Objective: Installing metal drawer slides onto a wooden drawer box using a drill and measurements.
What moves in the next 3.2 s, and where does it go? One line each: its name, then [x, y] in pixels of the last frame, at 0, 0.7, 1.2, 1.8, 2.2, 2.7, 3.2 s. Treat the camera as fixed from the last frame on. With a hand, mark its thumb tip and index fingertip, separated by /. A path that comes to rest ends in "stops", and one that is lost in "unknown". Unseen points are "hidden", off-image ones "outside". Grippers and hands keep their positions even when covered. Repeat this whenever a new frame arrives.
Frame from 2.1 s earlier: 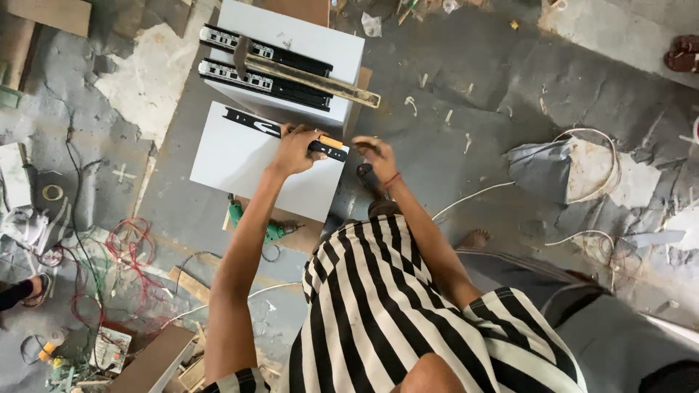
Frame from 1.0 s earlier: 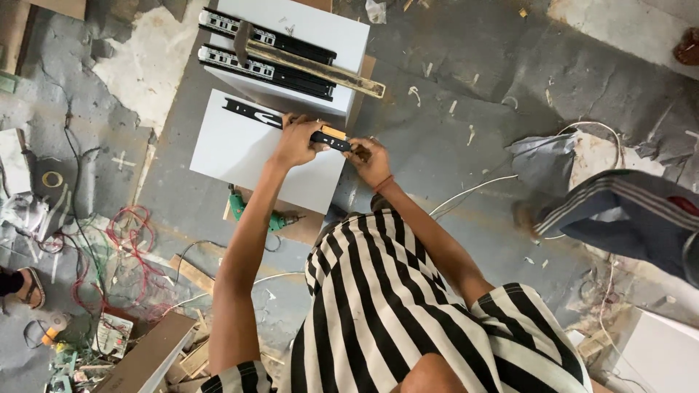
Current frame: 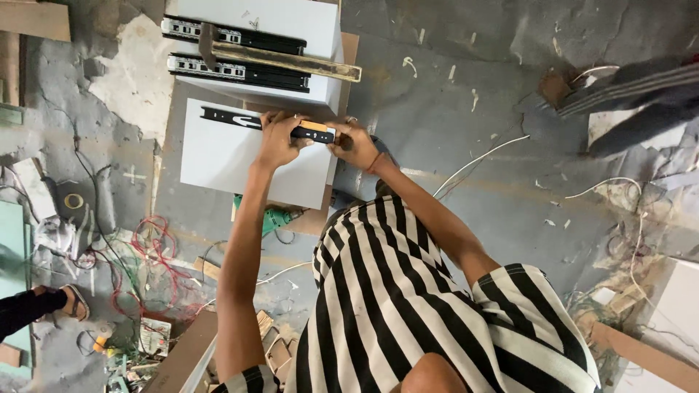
black metal drawer slide rail: [265, 124] [267, 125] [265, 128] [264, 130] [264, 136] [268, 140] [279, 146]
left hand: [312, 143]/[308, 119] [314, 144]/[309, 120] [311, 147]/[308, 124] [310, 150]/[308, 127] [311, 152]/[307, 130] [314, 154]/[310, 131] [321, 160]/[324, 144]
right hand: [329, 146]/[326, 123] [328, 151]/[324, 126] [327, 151]/[323, 128] [320, 151]/[321, 130] [321, 156]/[322, 136] [329, 164]/[330, 135] [357, 225]/[362, 227]

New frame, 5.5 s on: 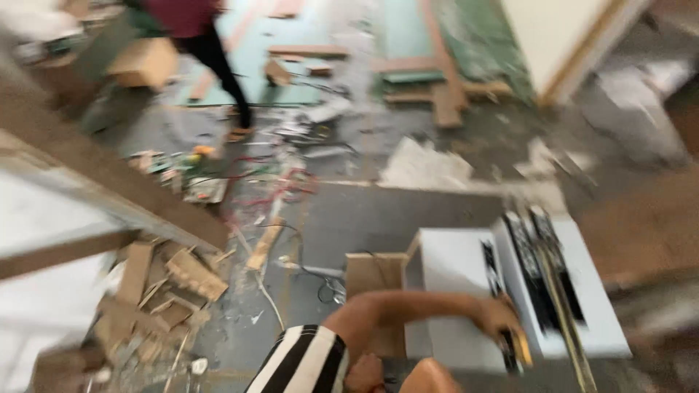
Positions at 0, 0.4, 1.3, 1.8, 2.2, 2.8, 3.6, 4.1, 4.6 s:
green electric drill: hidden [352, 388] outside [506, 365] outside [526, 361] [533, 339] [545, 331] [559, 307]
black metal drawer slide rail: [500, 306] [467, 261] [481, 251] stops
left hand: [485, 346]/[508, 339] [465, 303]/[481, 294] [480, 294]/[499, 287] [476, 291]/[493, 280] [475, 295]/[491, 286] stops

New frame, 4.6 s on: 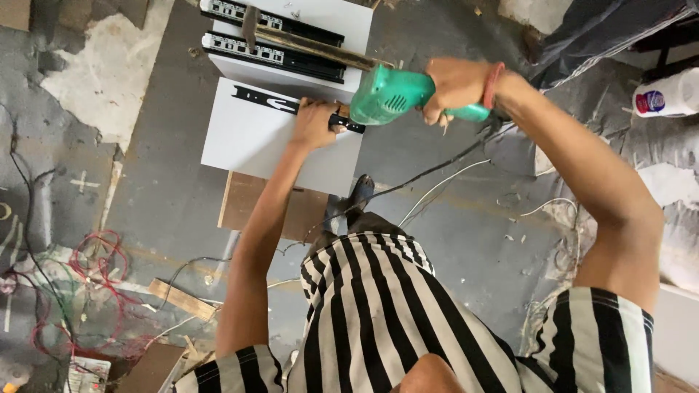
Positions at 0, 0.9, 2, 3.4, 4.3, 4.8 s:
green electric drill: [391, 95] [382, 103] [379, 106] [414, 234] [338, 225] [321, 217]
black metal drawer slide rail: [298, 109] [297, 109] [297, 108] [296, 106] [314, 108] [314, 102]
right hand: [431, 122]/[439, 122] [424, 122]/[440, 108] [423, 123]/[437, 111] [429, 258]/[427, 253] [304, 209]/[305, 207] [311, 216]/[315, 215]

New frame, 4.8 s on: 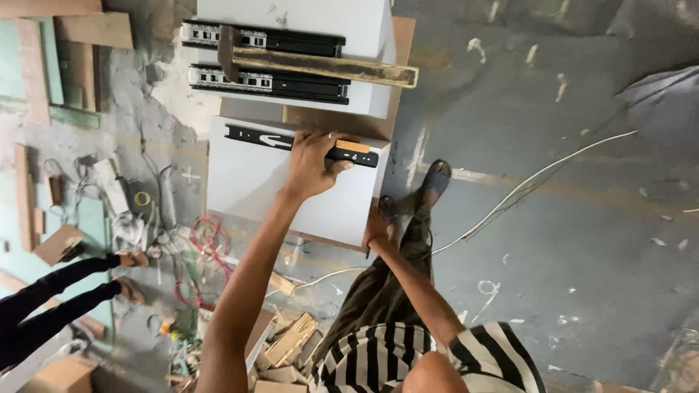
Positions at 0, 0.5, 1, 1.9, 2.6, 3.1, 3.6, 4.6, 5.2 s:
green electric drill: [353, 241] [334, 232] [334, 232] [334, 232] [334, 232] [334, 232] [334, 232] hidden [385, 255]
right hand: [353, 228]/[359, 224] [362, 186]/[368, 154] [361, 180]/[361, 156] [359, 183]/[360, 160] [360, 177]/[365, 148] [362, 174]/[365, 146] [378, 210]/[381, 196] [333, 218]/[346, 206] [394, 271]/[396, 268]

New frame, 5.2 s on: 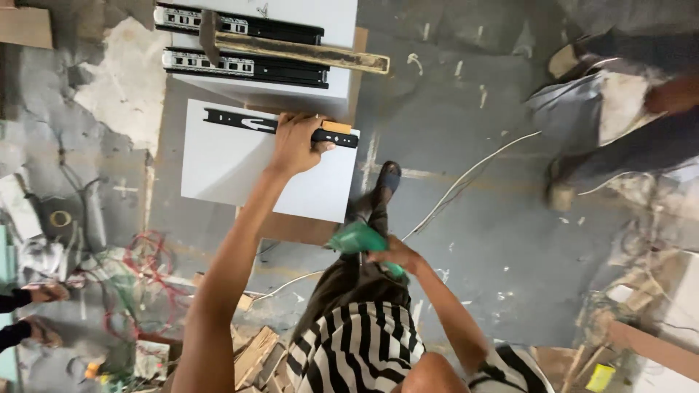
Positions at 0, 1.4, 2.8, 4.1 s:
green electric drill: [360, 240] [362, 187] [353, 186] [331, 173]
right hand: [368, 257]/[368, 256] [420, 205]/[413, 200] [415, 202]/[408, 194] [390, 171]/[405, 154]

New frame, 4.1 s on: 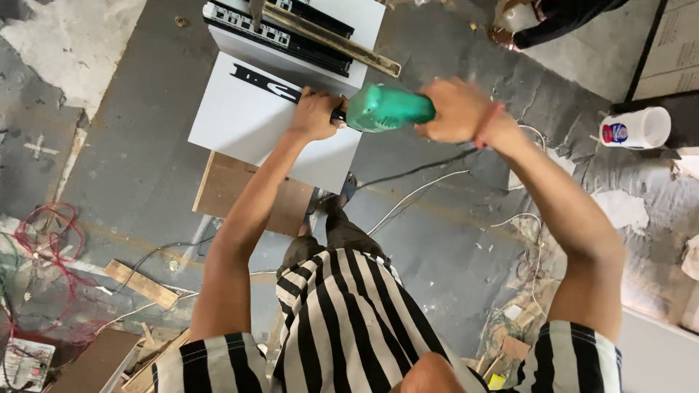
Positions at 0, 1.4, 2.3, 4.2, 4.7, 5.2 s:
green electric drill: [389, 108] [389, 113] [395, 110] [399, 114] [412, 111] [421, 227]
black metal drawer slide rail: [297, 96] [301, 97] [316, 105] hidden [350, 112] [299, 90]
right hand: [418, 126]/[427, 118] [439, 128]/[450, 117] [436, 130]/[449, 119] [442, 139]/[453, 125] [446, 153]/[451, 143] [422, 247]/[421, 244]

